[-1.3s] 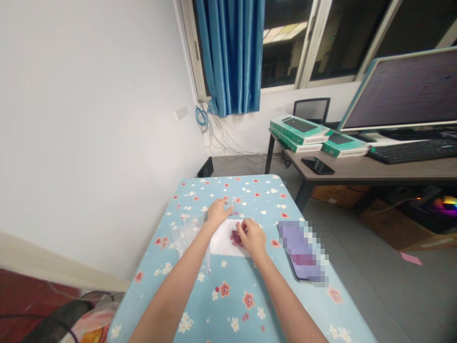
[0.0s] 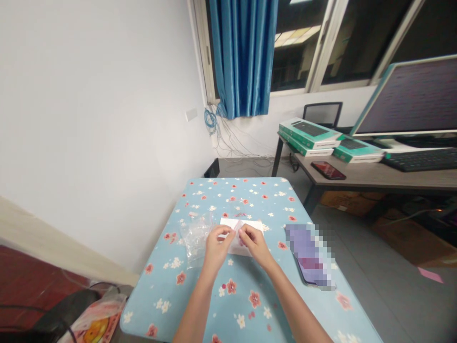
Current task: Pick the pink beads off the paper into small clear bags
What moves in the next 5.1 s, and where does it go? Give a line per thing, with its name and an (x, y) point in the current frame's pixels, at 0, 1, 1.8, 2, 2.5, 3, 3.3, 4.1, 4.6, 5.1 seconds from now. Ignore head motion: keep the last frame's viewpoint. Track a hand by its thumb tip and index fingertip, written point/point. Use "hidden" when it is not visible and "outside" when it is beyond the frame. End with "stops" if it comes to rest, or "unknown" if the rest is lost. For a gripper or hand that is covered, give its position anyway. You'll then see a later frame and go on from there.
small clear zip bag: (235, 232) (234, 238) (239, 248) (237, 249) (229, 249) (235, 247) (231, 244) (198, 236) stops
left hand: (233, 231)/(234, 233) (225, 243)/(230, 231) (238, 254)/(240, 239) (237, 255)/(239, 240) (226, 256)/(231, 228) (226, 256)/(237, 239) (221, 251)/(230, 234) (187, 230)/(185, 227) (193, 228)/(189, 221) (193, 226)/(190, 220)
right hand: (238, 230)/(242, 241) (242, 242)/(246, 254) (238, 249)/(244, 240) (235, 251)/(239, 249) (244, 235)/(237, 237) (243, 241)/(242, 240) (244, 238)/(244, 246) (234, 225)/(237, 230) (234, 227)/(237, 231) (234, 228)/(236, 231)

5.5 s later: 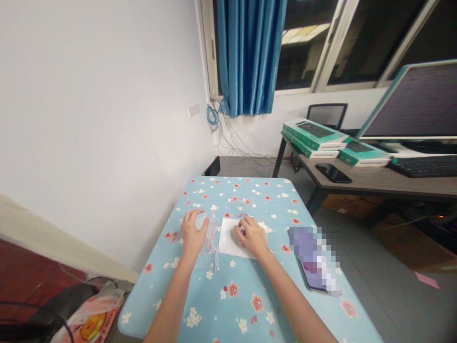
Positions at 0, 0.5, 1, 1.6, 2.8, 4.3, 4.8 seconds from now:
small clear zip bag: (243, 215) (242, 215) (242, 206) (242, 233) (248, 244) (247, 262) (244, 263)
left hand: (205, 219)/(205, 213) (243, 215)/(243, 214) (242, 205)/(244, 209) (230, 223)/(227, 222) (249, 249)/(251, 255) (254, 272)/(254, 249) (248, 269)/(253, 240)
right hand: (238, 226)/(239, 228) (277, 225)/(275, 226) (271, 225)/(269, 225) (253, 235)/(254, 243) (249, 244)/(253, 252) (260, 256)/(260, 257) (241, 257)/(235, 255)

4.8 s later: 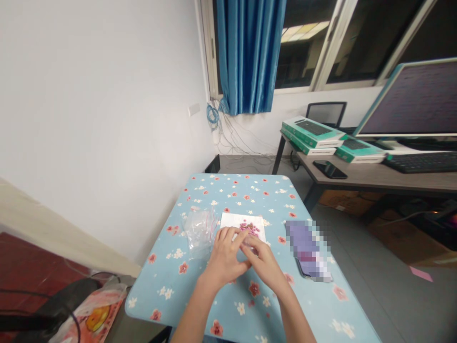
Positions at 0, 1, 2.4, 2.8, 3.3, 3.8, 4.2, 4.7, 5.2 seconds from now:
small clear zip bag: (242, 252) (238, 242) (200, 231) (201, 232) (201, 232) (201, 232) (203, 230) (203, 230) (226, 232)
left hand: (247, 258)/(251, 231) (230, 242)/(232, 231) (185, 229)/(184, 224) (193, 242)/(190, 232) (206, 254)/(205, 237) (199, 236)/(199, 226) (205, 227)/(204, 210) (205, 225)/(204, 208) (235, 237)/(231, 221)
right hand: (239, 246)/(234, 244) (246, 236)/(246, 241) (241, 227)/(241, 231) (241, 226)/(241, 229) (252, 219)/(252, 222) (267, 225)/(266, 225) (266, 227)/(264, 226) (264, 233)/(261, 230) (261, 233)/(258, 233)

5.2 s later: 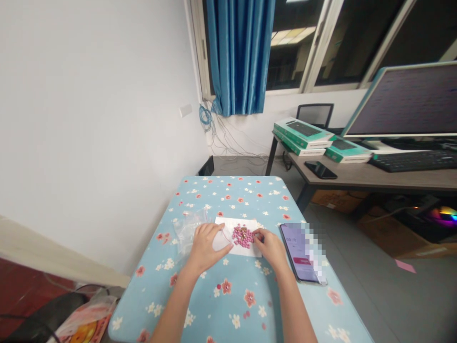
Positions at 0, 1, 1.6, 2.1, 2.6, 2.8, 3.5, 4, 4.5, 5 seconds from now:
small clear zip bag: (219, 239) (229, 243) stops
left hand: (229, 243)/(225, 226) (238, 250)/(234, 231) stops
right hand: (256, 237)/(253, 237) (248, 235)/(245, 233) (255, 243)/(254, 243) (247, 238)/(246, 239) (248, 238)/(246, 235) (257, 240)/(254, 237) (255, 242)/(253, 242) (250, 250)/(252, 250) (251, 251)/(252, 252) (245, 240)/(245, 242)

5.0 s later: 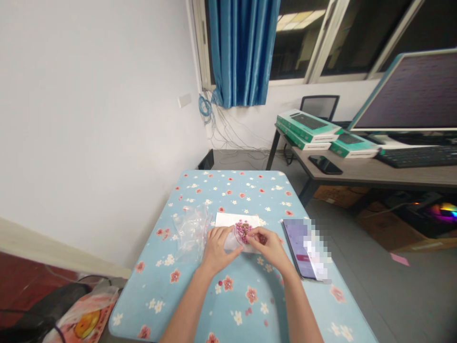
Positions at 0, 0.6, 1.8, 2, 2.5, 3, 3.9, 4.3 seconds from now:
right hand: (247, 237)/(247, 239) (252, 236)/(250, 235) (255, 240)/(253, 241) (255, 243)/(253, 241) (256, 250)/(255, 250) (245, 238)/(243, 237) (258, 235)/(257, 235) (256, 237)/(254, 237)

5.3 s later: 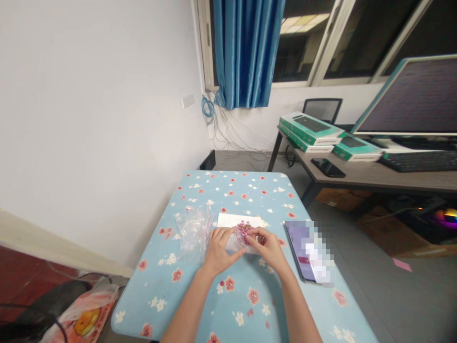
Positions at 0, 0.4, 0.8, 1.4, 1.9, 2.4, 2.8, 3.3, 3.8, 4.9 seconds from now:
small clear zip bag: (233, 242) (234, 242) (233, 242) (234, 242) (234, 241) (223, 239) (235, 250) (235, 248) (235, 250) (239, 254)
right hand: (248, 235)/(246, 235) (246, 235)/(244, 232) (251, 234)/(248, 228) (249, 232)/(249, 234) (242, 234)/(242, 234) (246, 230)/(244, 230) (242, 234)/(242, 235) (243, 234)/(245, 241) (239, 237)/(240, 243) (242, 240)/(246, 247)

